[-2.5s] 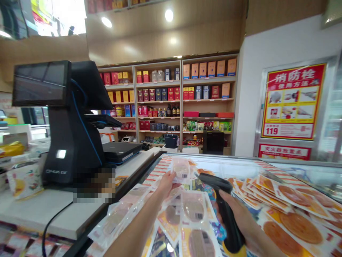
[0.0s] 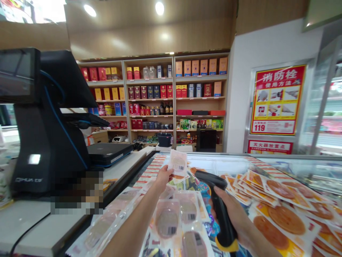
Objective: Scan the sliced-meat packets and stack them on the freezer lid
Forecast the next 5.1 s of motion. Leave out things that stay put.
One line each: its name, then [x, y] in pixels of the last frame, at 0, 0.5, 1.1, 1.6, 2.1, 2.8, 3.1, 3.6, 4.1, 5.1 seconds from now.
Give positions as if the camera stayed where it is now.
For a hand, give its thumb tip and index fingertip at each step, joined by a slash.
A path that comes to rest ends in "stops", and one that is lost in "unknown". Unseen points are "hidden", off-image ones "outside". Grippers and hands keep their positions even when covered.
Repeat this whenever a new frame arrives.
black and yellow barcode scanner: [219, 206] [222, 201] [239, 196] [238, 196] [233, 197] [219, 207] [216, 210] [218, 210] [234, 198] [254, 198]
sliced-meat packet: [178, 163] [173, 171] [158, 202] [156, 219] [156, 219] [156, 219] [156, 219] [156, 219] hidden hidden
sliced-meat packet: hidden hidden [178, 175] [178, 175] [181, 173] [173, 171] [173, 168] [171, 169] [180, 212] [183, 230]
left hand: [174, 170]/[173, 169] [170, 178]/[169, 177] [150, 211]/[150, 210] [168, 184]/[166, 182] [185, 180]/[183, 177] [164, 176]/[164, 176] [169, 175]/[168, 174] [168, 178]/[167, 177] [167, 211]/[165, 209] [200, 175]/[199, 172]
right hand: [214, 187]/[211, 201] [217, 185]/[215, 199] [233, 183]/[234, 191] [231, 183]/[233, 191] [227, 182]/[226, 192] [213, 190]/[209, 201] [211, 194]/[207, 208] [213, 191]/[209, 200] [228, 183]/[226, 191] [246, 182]/[245, 190]

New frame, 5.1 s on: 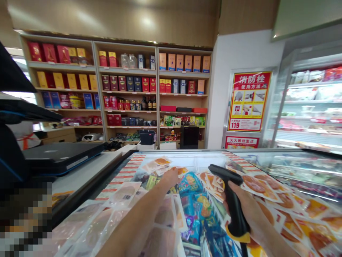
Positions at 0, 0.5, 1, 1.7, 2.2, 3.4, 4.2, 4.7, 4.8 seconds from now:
black and yellow barcode scanner: [232, 200] [230, 201] [220, 210] [209, 225] [210, 221] [205, 208] stops
sliced-meat packet: [181, 171] [177, 174] [170, 174] [156, 173] [147, 181] [162, 216] stops
sliced-meat packet: hidden hidden hidden hidden hidden [156, 171] [158, 175] [155, 178] [153, 178]
left hand: [181, 176]/[179, 172] [177, 182]/[175, 177] unknown
right hand: [226, 183]/[224, 192] [223, 184]/[222, 194] [214, 191]/[211, 202] [203, 203]/[199, 221] [204, 201]/[201, 214] [200, 189]/[200, 205] [198, 191]/[196, 202] stops

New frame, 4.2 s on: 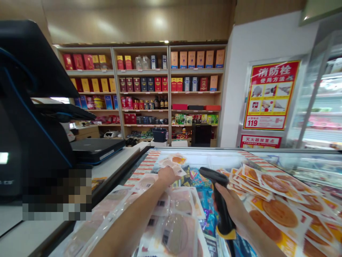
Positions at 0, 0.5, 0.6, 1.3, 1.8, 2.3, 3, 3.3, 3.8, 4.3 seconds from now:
black and yellow barcode scanner: [220, 200] [220, 200] [221, 200] [215, 197] [210, 201] [208, 201] [204, 202] [202, 190] [209, 190] [207, 191]
sliced-meat packet: [174, 169] [172, 172] [169, 171] [169, 171] [173, 182] [170, 167] [158, 170] [152, 198] [152, 205] [152, 205]
left hand: [179, 176]/[172, 174] [180, 174]/[177, 170] [175, 173]/[173, 170] [176, 174]/[174, 170] [167, 176]/[165, 176] [167, 169]/[166, 168] [155, 171]/[155, 171] [147, 195]/[149, 193] [162, 166]/[160, 164] [169, 164]/[167, 163]
right hand: [215, 183]/[214, 194] [215, 183]/[214, 195] [216, 184]/[214, 193] [212, 181]/[209, 195] [206, 183]/[204, 195] [204, 183]/[200, 195] [199, 186]/[197, 199] [198, 175]/[197, 187] [205, 175]/[203, 188] [204, 175]/[200, 189]

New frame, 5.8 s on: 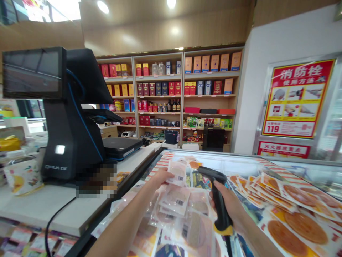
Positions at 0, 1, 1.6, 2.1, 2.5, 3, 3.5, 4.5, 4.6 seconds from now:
black and yellow barcode scanner: [219, 198] [215, 183] [212, 184] [210, 182] [211, 183] [223, 178] [228, 180] [211, 191] [210, 193]
sliced-meat packet: [177, 173] [179, 192] [179, 192] [179, 192] [179, 192] hidden hidden hidden hidden
sliced-meat packet: hidden [182, 164] [178, 172] [180, 167] [182, 163] [180, 194] [182, 199] stops
sliced-meat packet: [195, 165] [195, 165] [195, 165] [195, 165] [195, 165] [195, 165] [195, 165] [181, 157] [181, 158]
left hand: [174, 176]/[176, 173] [185, 164]/[185, 162] [178, 167]/[175, 166] unknown
right hand: [214, 182]/[212, 195] [212, 171]/[210, 181] [208, 171]/[206, 180] [208, 169]/[203, 180] [207, 169]/[203, 180] [219, 165]/[216, 171] [223, 166]/[222, 176] [207, 174]/[204, 186] [205, 176]/[203, 187]

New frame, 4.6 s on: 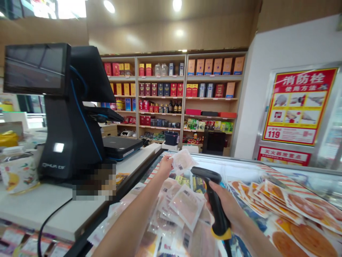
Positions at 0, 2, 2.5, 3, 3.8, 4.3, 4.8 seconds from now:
black and yellow barcode scanner: [214, 200] [230, 190] [222, 191] [207, 202] [212, 202] [223, 200] [228, 202]
sliced-meat packet: [182, 161] [197, 205] [197, 205] [197, 205] [197, 205] hidden hidden
sliced-meat packet: hidden [184, 169] hidden hidden [146, 199] hidden hidden
pile of sliced-meat packets: [163, 224] [163, 224] [163, 224] [163, 224] [159, 222] [178, 221] [208, 218]
left hand: [174, 156]/[175, 155] [183, 170]/[181, 168] unknown
right hand: [209, 181]/[206, 194] [225, 176]/[225, 187] [216, 176]/[216, 189] [201, 182]/[200, 199] [207, 185]/[205, 199] [217, 184]/[215, 196] [221, 185]/[217, 193]

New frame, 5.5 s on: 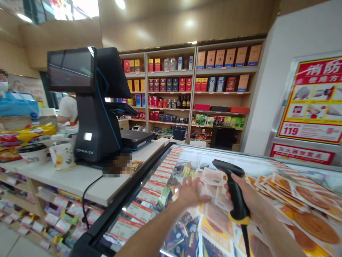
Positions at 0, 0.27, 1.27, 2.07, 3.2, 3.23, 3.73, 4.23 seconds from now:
black and yellow barcode scanner: [235, 190] [238, 187] [224, 196] [210, 200] [252, 193] [252, 193] [253, 193] [236, 199]
pile of sliced-meat packets: [216, 200] [230, 197] [244, 205] stops
sliced-meat packet: hidden hidden [189, 176] [177, 170] [154, 173] stops
sliced-meat packet: hidden hidden hidden hidden hidden hidden [213, 189] [187, 172]
left hand: [209, 196]/[197, 176] [232, 197]/[220, 179] [185, 174]/[185, 175] [172, 174]/[175, 170] [170, 173]/[166, 166] [176, 175]/[172, 168] [217, 197]/[212, 190] [182, 172]/[181, 172]
right hand: [229, 174]/[227, 181] [233, 173]/[230, 181] [219, 180]/[217, 189] [207, 183]/[204, 198] [246, 178]/[246, 188] [247, 178]/[246, 187] [249, 177]/[246, 185] [231, 182]/[229, 191]

